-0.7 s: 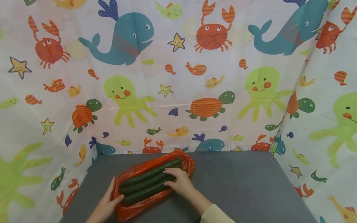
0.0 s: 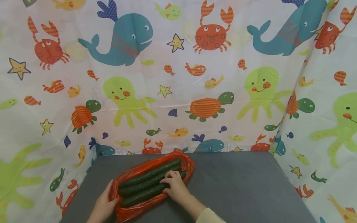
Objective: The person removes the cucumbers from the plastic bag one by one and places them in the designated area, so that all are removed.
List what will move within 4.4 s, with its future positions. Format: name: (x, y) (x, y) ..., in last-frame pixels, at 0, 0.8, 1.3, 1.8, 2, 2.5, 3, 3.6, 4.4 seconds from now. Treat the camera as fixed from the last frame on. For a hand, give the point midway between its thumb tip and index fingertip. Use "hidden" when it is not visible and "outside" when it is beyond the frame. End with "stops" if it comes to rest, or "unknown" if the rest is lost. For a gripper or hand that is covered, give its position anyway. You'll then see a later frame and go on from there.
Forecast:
dark green cucumber: (153, 191) (155, 186) (162, 177) (177, 172) (184, 171) (195, 171) (208, 170) (223, 168) (229, 164)
right hand: (163, 186) (163, 179) (171, 172) (187, 169) (193, 168) (203, 169) (216, 168) (229, 167) (234, 162)

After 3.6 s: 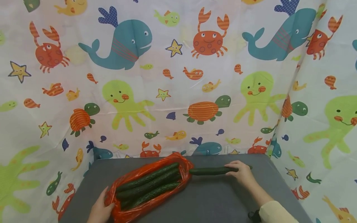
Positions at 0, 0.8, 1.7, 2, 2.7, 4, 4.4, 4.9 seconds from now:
dark green cucumber: (220, 170) (227, 166) stops
right hand: (226, 169) (231, 165) (229, 164) (224, 160) (200, 156) (160, 174) (159, 180) (157, 182)

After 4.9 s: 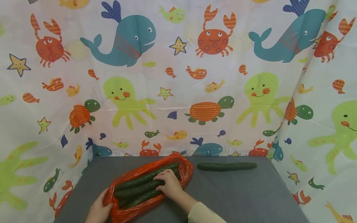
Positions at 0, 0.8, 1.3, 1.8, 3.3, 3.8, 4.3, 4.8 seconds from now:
dark green cucumber: (147, 187) (153, 181) (165, 178) (183, 177) (228, 174) stops
right hand: (156, 182) (161, 176) (173, 174) (192, 173) (234, 172) (233, 169) (202, 161) (173, 165)

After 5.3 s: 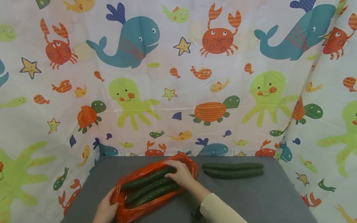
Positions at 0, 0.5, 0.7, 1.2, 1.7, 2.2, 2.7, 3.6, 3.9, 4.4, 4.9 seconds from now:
dark green cucumber: (153, 177) (153, 177) (153, 177) (153, 177) (153, 177) (158, 174) (165, 174) (208, 178) (221, 178) (237, 180) (240, 180)
right hand: (166, 168) (163, 172) (162, 173) (161, 172) (162, 171) (169, 169) (182, 168) (220, 175) (231, 176) (246, 177) (248, 179)

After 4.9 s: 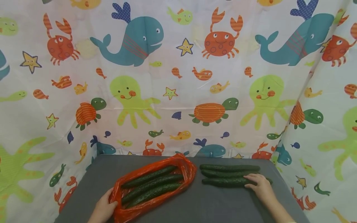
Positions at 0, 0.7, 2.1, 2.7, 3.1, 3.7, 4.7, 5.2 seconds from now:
curved dark green cucumber: (155, 192) (155, 192) (154, 193) (154, 193) (153, 191) (151, 184) (156, 172) (167, 170)
right hand: (245, 180) (233, 169) (162, 189) (161, 189) (160, 187) (159, 176) (165, 167) (178, 168)

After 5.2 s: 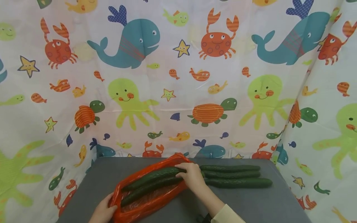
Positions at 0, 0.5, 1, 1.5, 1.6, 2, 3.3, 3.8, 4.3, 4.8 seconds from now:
curved dark green cucumber: (166, 172) (180, 174) (192, 178) (205, 181) (208, 181) (221, 186) (241, 191) stops
right hand: (177, 169) (190, 172) (200, 176) (213, 180) (215, 180) (228, 184) (245, 191) (221, 181) (189, 172) (169, 170)

